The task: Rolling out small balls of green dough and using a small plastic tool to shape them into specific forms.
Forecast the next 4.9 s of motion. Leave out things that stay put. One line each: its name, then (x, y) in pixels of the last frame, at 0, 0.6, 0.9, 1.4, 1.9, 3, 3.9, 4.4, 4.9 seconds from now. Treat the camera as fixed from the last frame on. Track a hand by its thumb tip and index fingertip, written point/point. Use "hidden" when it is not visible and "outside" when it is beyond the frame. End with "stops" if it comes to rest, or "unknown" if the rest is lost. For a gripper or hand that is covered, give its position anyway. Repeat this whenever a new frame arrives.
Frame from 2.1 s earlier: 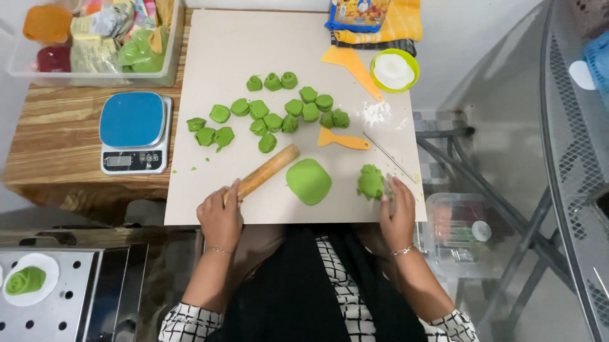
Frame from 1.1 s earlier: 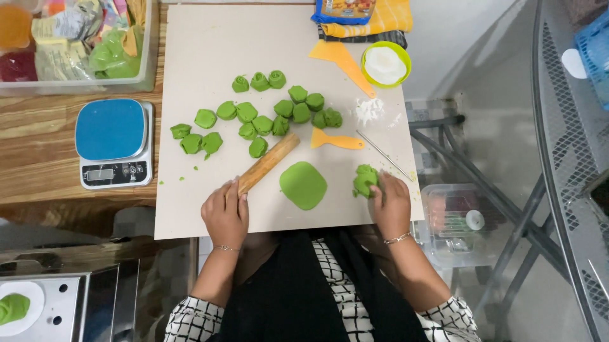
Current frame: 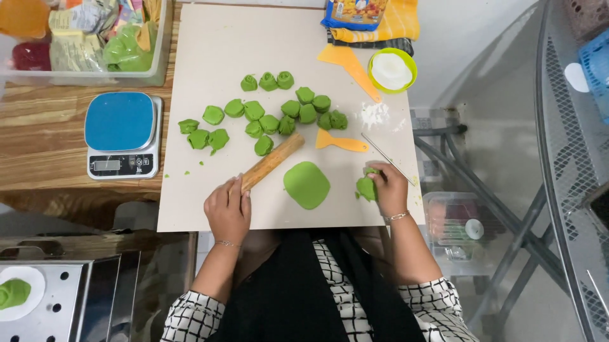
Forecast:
small pinch of green dough: (371, 171) (385, 168) hidden hidden hidden hidden hidden hidden hidden
right hand: (366, 175)/(368, 166) (387, 168)/(390, 163) (375, 180)/(376, 177) (374, 182)/(375, 176) (380, 184)/(377, 180) (380, 185)/(381, 185) (343, 175)/(341, 173) (341, 187)/(341, 181) (339, 183)/(336, 180)

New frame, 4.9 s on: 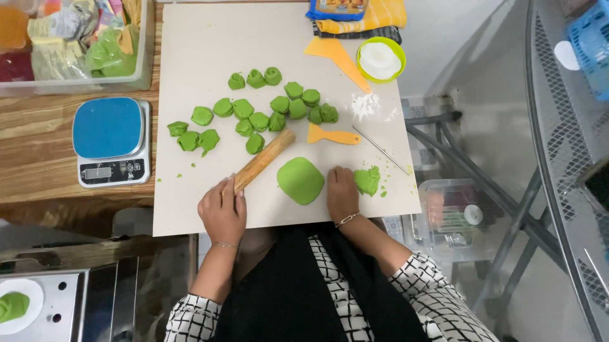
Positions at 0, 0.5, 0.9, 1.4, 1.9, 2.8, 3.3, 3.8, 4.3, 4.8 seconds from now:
right hand: (334, 176)/(331, 172) (348, 171)/(347, 171) (343, 161)/(343, 167) (345, 166)/(342, 166) (338, 163)/(342, 168) (341, 170)/(337, 168) (342, 168)/(338, 166) (338, 168)/(337, 165) (362, 170)/(345, 156) (335, 167)/(332, 168)

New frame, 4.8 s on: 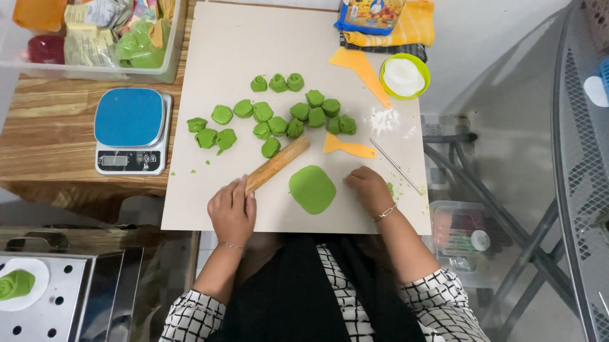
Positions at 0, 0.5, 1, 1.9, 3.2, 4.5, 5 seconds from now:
right hand: (349, 179)/(346, 179) (367, 176)/(358, 170) (350, 173)/(350, 173) (346, 178)/(343, 176) (355, 185)/(346, 181) (313, 190)/(312, 190) (311, 194)/(311, 190)

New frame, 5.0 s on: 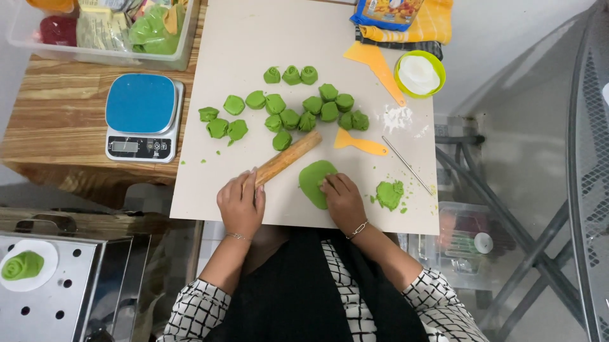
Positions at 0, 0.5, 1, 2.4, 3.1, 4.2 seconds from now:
right hand: (321, 186)/(321, 182) (323, 190)/(314, 183) (326, 188)/(318, 183) (337, 186)/(333, 183) (391, 191)/(390, 193) (390, 189)/(389, 181)

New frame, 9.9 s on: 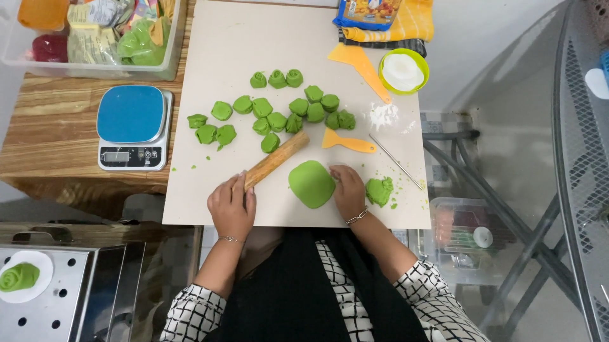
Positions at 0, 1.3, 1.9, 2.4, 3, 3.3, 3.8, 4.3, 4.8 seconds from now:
right hand: (342, 175)/(331, 166) (335, 175)/(327, 163) (336, 178)/(328, 175) (337, 183)/(320, 168) (333, 180)/(324, 175) (330, 178)/(322, 169) (334, 182)/(322, 177) (319, 186)/(323, 180) (336, 178)/(324, 170)

